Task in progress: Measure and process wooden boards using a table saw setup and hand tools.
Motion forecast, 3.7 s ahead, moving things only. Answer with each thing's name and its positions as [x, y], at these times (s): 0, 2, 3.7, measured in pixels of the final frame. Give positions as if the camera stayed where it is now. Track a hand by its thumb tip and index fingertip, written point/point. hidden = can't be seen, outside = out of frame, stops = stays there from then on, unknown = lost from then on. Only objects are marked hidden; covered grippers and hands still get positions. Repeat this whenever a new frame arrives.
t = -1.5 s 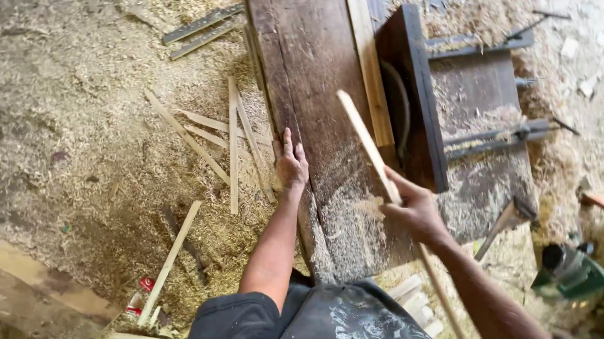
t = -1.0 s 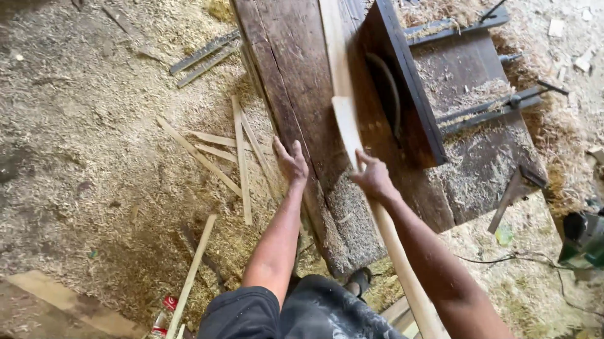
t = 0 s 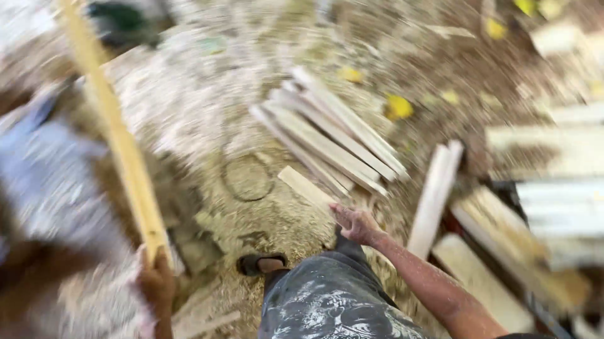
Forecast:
thin wooden push stick: [326, 204] [432, 285] [377, 163]
long squared wooden board: [115, 132] [359, 156] outside
left hand: [162, 244]/[156, 243] [347, 215]/[347, 215] [180, 330]/[178, 315]
right hand: [346, 230]/[332, 202] [411, 314]/[418, 306] [383, 194]/[374, 194]

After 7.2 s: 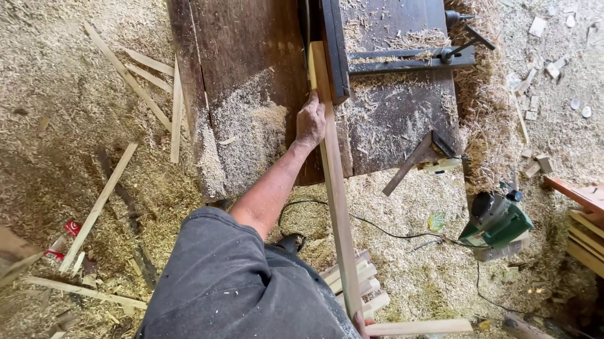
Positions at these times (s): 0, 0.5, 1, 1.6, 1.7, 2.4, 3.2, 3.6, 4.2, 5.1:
thin wooden push stick: hidden hidden hidden [398, 280] [394, 279] [392, 257] [374, 228] [369, 222] [362, 197] [361, 160]
long squared wooden board: [336, 184] [338, 175] [340, 174] [335, 163] [333, 164] [332, 136] [323, 114] [321, 111] [326, 90] [331, 45]
left hand: [320, 100]/[313, 88] [334, 138]/[320, 114] [336, 136]/[323, 113] [330, 117]/[316, 94] [329, 132]/[316, 107] [335, 143]/[314, 112] [333, 162]/[316, 132] [329, 160]/[315, 133] [336, 132]/[318, 102] [346, 131]/[328, 101]

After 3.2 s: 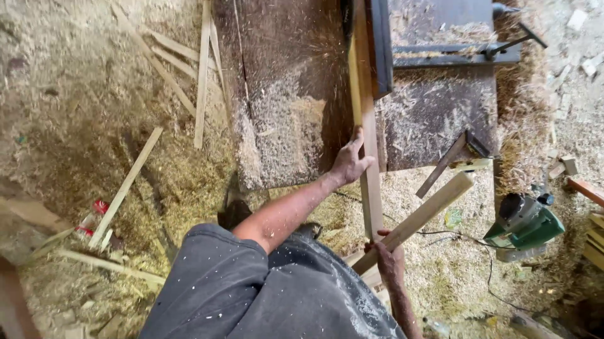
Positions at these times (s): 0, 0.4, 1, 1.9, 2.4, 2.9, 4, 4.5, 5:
thin wooden push stick: [408, 228] [403, 221] [398, 195] [402, 158] [395, 152] [386, 132] [383, 205] [378, 185] [373, 190]
long squared wooden board: [364, 108] [361, 105] [368, 83] [382, 36] [374, 44] [367, 22] [358, 33] [363, 5] [358, 2]
left hand: [372, 158]/[355, 126] [367, 156]/[354, 128] [377, 128]/[359, 95] [389, 128]/[370, 95] [382, 121]/[364, 93] [375, 120]/[363, 98] [365, 87]/[350, 63] [367, 92]/[357, 83] [370, 104]/[363, 99]
right hand: [377, 243]/[380, 235] [369, 237]/[372, 229] [375, 210]/[381, 203] [382, 171]/[382, 164] [381, 155]/[381, 149] [372, 133]/[372, 132] [383, 198]/[375, 198] [379, 187]/[373, 193] [376, 189]/[368, 194]

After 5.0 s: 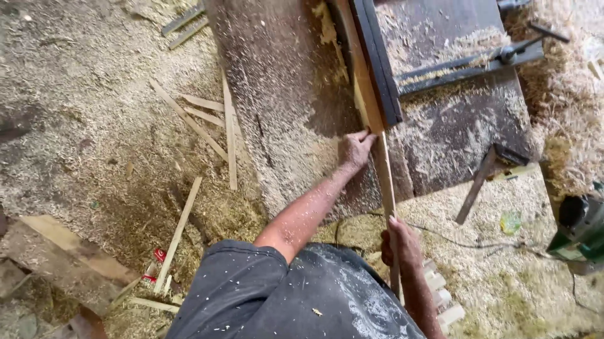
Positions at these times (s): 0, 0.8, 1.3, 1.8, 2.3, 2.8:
thin wooden push stick: [391, 221] [358, 217] [360, 208] [386, 192] [414, 51] hidden
long squared wooden board: [357, 52] [334, 57] [337, 47] [330, 5] outside hidden
left hand: [377, 136]/[370, 131] [247, 120]/[217, 117] [251, 116]/[222, 112] [256, 118]/[228, 113] [255, 126]/[231, 122] [229, 140]/[200, 132]
right hand: [393, 220]/[386, 225] [357, 194]/[354, 200] [361, 175]/[357, 184] [377, 134]/[375, 145] outside [561, 252]/[534, 246]

